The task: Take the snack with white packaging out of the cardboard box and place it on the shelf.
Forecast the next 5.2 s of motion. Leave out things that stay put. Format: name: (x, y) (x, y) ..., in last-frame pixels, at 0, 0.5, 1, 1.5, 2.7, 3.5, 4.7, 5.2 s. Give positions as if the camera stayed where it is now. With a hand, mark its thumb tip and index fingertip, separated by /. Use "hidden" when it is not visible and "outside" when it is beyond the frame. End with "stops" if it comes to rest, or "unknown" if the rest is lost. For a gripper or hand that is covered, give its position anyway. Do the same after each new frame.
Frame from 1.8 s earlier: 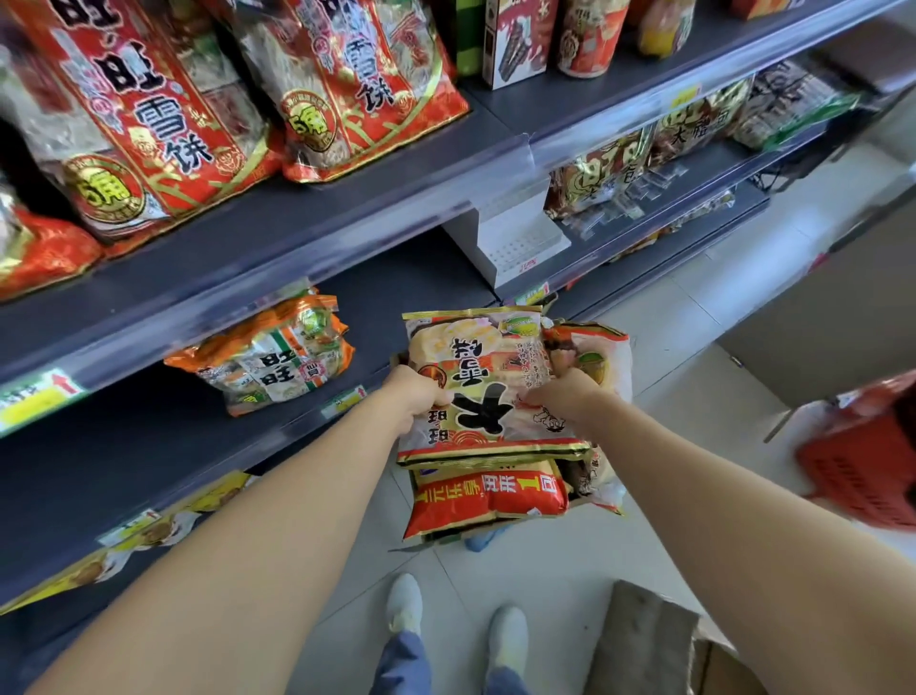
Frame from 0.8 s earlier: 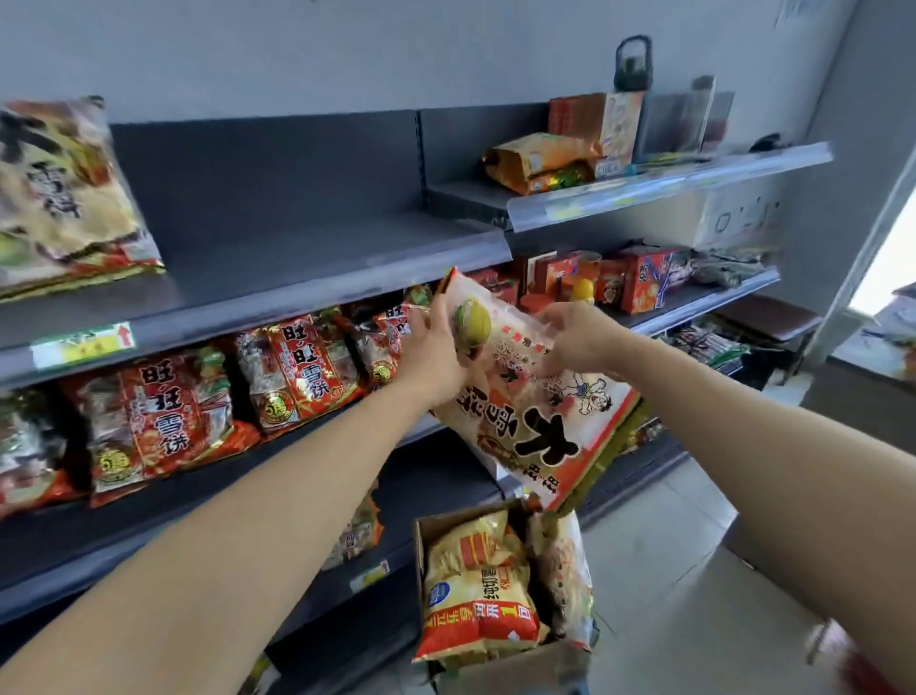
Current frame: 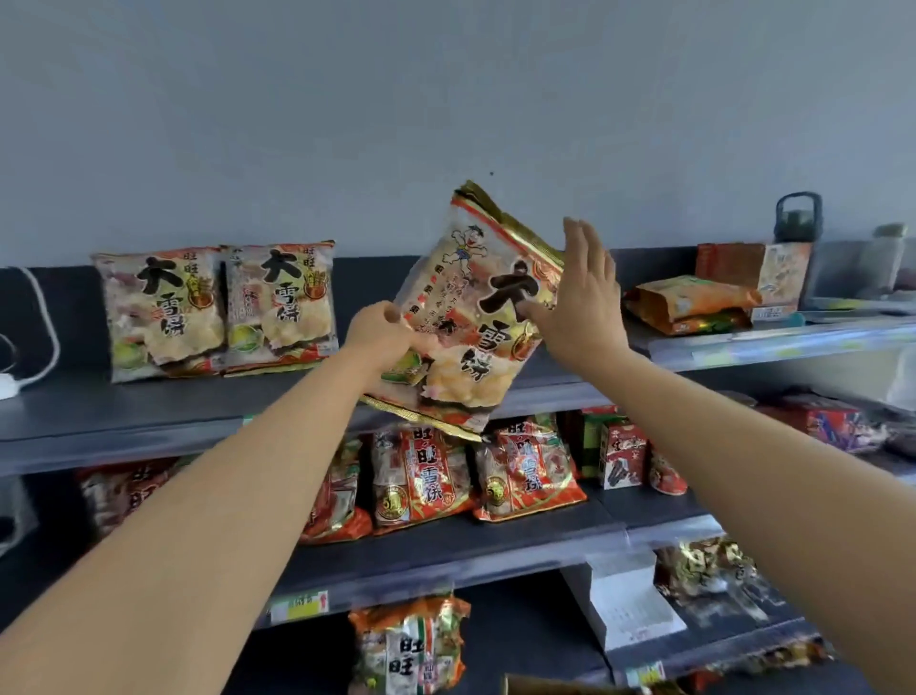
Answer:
white rice cracker bag: (469, 312) (408, 267) (392, 299) (385, 289) stops
white rice cracker bag: outside outside outside outside outside outside (637, 543) (563, 314)
left hand: (439, 340)/(411, 312) (379, 296)/(360, 283) (372, 319)/(354, 314) (345, 311)/(324, 300) (625, 592)/(613, 595) outside (605, 511)/(605, 511) (570, 286)/(573, 301)
right hand: (522, 294)/(567, 218) (426, 301)/(450, 283) (406, 311)/(434, 300) (402, 306)/(425, 297) (678, 593)/(678, 597) outside (662, 531)/(675, 549) (548, 324)/(554, 316)

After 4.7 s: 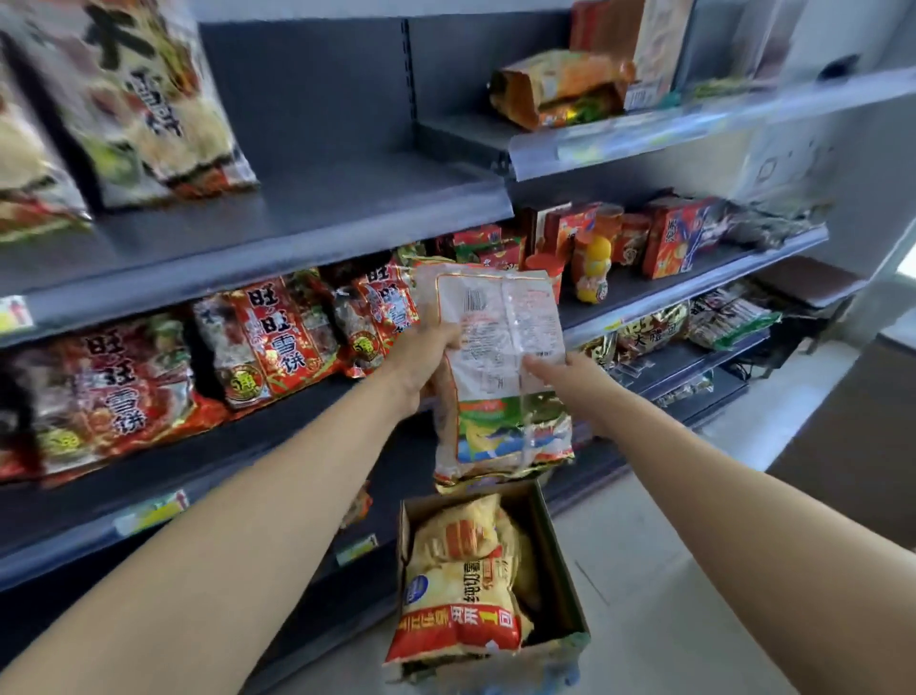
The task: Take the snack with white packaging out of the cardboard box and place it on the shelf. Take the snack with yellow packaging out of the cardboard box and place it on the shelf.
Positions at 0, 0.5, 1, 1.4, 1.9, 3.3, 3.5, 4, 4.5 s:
white rice cracker bag: (497, 373) (298, 1) (284, 2) (277, 17) (279, 30) (276, 62) (277, 67) (266, 55) (272, 57)
left hand: (459, 347)/(456, 349) outside/(344, 28) (269, 80)/(219, 59) (267, 94)/(238, 68) (261, 69)/(235, 45) (277, 104)/(265, 91) (269, 122)/(236, 101) (264, 104)/(254, 84) (392, 165)/(399, 151)
right hand: (519, 356)/(535, 369) (294, 70)/(325, 67) (343, 77)/(338, 37) (354, 77)/(352, 45) (347, 62)/(385, 24) (334, 94)/(345, 82) (349, 96)/(360, 81) (342, 92)/(355, 77) (439, 157)/(434, 139)

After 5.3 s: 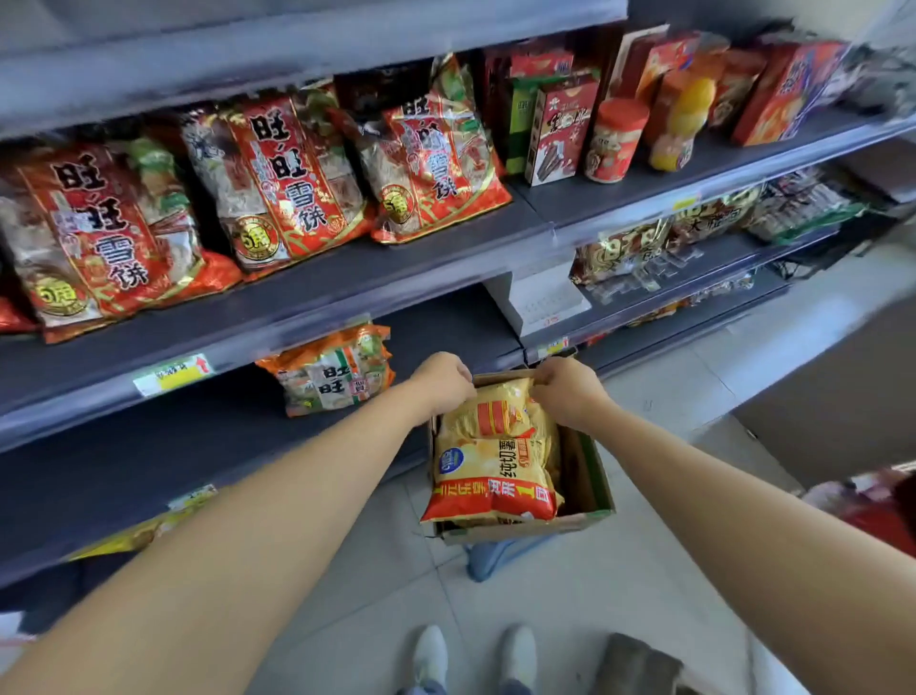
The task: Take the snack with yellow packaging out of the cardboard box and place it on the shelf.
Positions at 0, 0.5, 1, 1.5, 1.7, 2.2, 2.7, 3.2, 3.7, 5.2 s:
yellow potato chip bag: (491, 473) (491, 481) (492, 480) (506, 457) (507, 446) (477, 418) (445, 409) (384, 426) (232, 432) (49, 469)
yellow potato chip bag: (490, 413) (490, 413) (490, 413) (490, 413) (490, 413) (490, 413) (507, 415) (488, 419) (403, 416) (129, 433)
left hand: (475, 392)/(477, 387) (465, 461)/(453, 455) (481, 471)/(453, 469) (491, 460)/(467, 448) (491, 431)/(465, 434) (484, 409)/(445, 400) (450, 411)/(420, 392) (391, 424)/(362, 406) (229, 420)/(193, 399) (50, 464)/(12, 454)
right hand: (536, 387)/(534, 384) (538, 464)/(540, 468) (511, 464)/(522, 474) (535, 458)/(542, 475) (534, 451)/(542, 468) (502, 451)/(504, 456) (517, 441)/(528, 409) (512, 406)/(515, 394) (419, 362)/(422, 371) (144, 410)/(126, 395)

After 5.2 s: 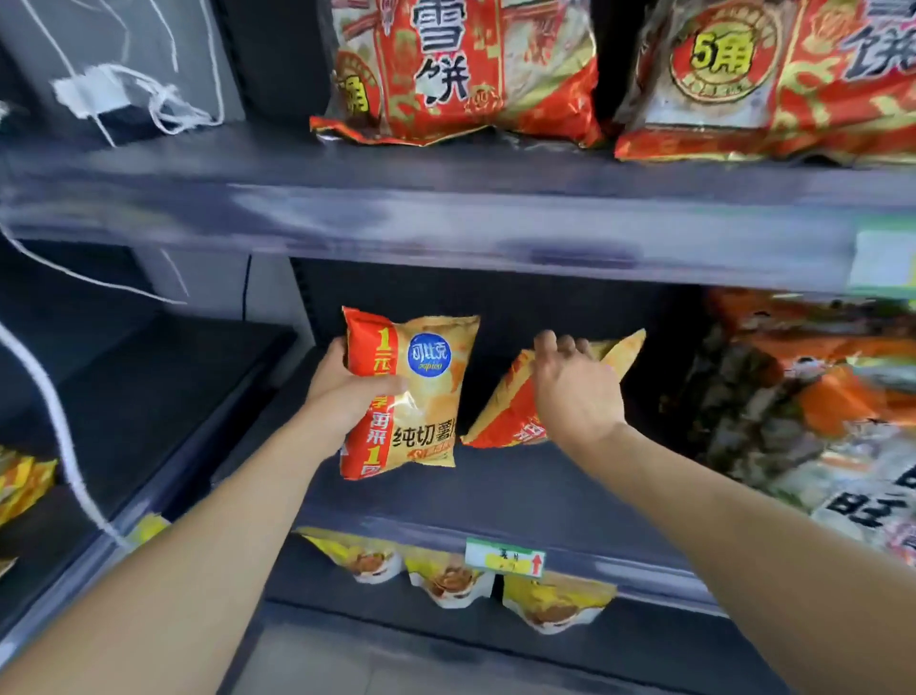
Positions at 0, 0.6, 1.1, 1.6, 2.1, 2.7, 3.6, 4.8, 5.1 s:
yellow potato chip bag: (406, 390) (412, 341) (426, 328) (421, 290) stops
yellow potato chip bag: (537, 394) (503, 354) (489, 340) (512, 332) stops
yellow potato chip bag: outside outside outside outside outside outside hidden outside (869, 211)
left hand: (411, 383)/(378, 347) (399, 335)/(393, 310) (425, 346)/(397, 295) (492, 350)/(490, 330) outside outside unknown
right hand: (566, 371)/(550, 337) (499, 295)/(498, 279) (503, 344)/(556, 286) (563, 375)/(578, 351) outside unknown

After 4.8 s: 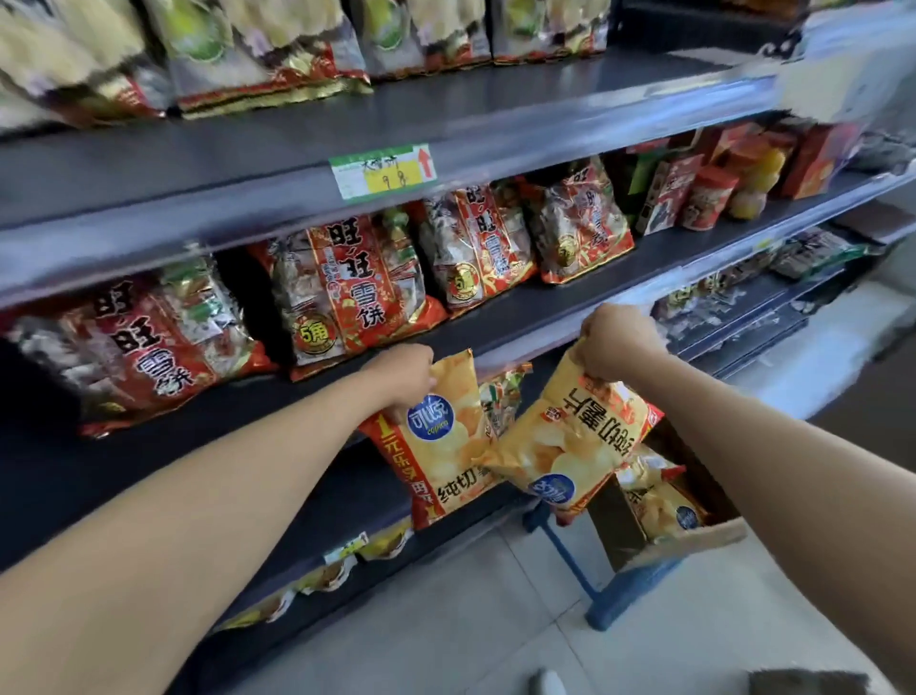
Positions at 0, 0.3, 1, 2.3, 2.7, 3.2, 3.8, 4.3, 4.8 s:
yellow potato chip bag: (437, 437) (341, 492) (253, 565) (225, 496) (229, 496) (249, 502) stops
yellow potato chip bag: (572, 434) (478, 437) (350, 518) (304, 453) (307, 457) (325, 463) stops
yellow potato chip bag: (647, 470) (647, 470) (647, 470) (647, 470) (647, 470) (647, 470) (647, 470) (644, 460) (638, 445)
left hand: (434, 378)/(424, 374) (316, 431)/(309, 437) (205, 555)/(213, 531) (222, 508)/(185, 478) (231, 510)/(194, 473) (324, 475)/(317, 457) (604, 465)/(611, 453) (631, 475)/(627, 448) (625, 456)/(624, 427)
right hand: (595, 349)/(598, 352) (473, 358)/(478, 361) (377, 459)/(379, 460) (339, 458)/(339, 455) (315, 467)/(341, 454) (361, 464)/(366, 448) (649, 443)/(647, 431) (687, 485)/(692, 483) (663, 501)/(671, 491)

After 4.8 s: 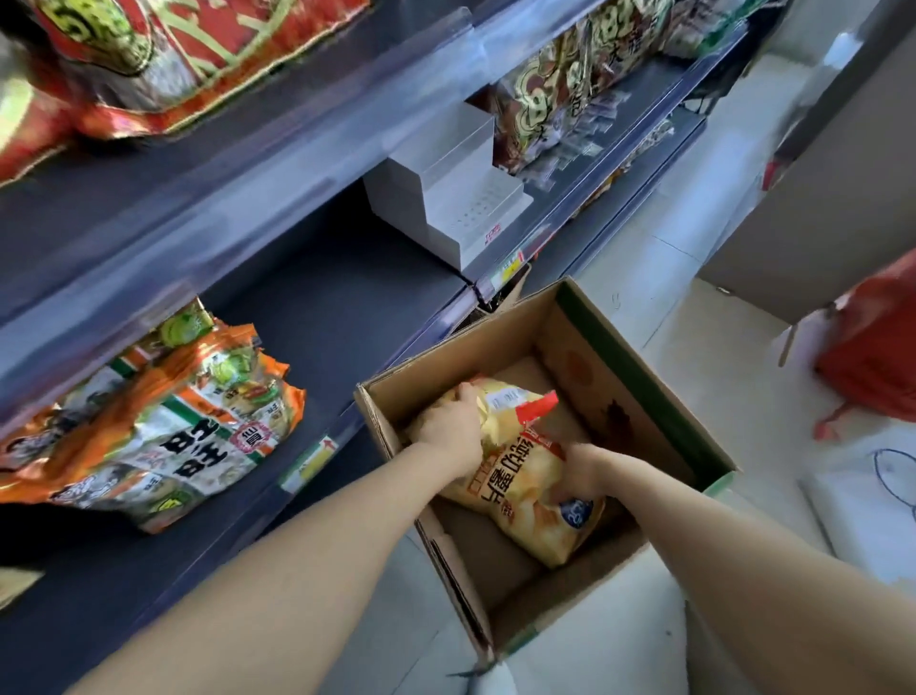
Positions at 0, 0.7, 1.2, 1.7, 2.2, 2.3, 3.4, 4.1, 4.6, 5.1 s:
yellow potato chip bag: (487, 416) (461, 355) (131, 399) hidden hidden hidden hidden outside outside outside
yellow potato chip bag: (537, 497) (570, 453) (749, 501) hidden hidden hidden hidden outside outside outside
left hand: (465, 446)/(461, 388) (410, 353)/(416, 316) outside unknown
right hand: (540, 497)/(555, 460) (585, 406)/(572, 410) (791, 343)/(804, 343) unknown

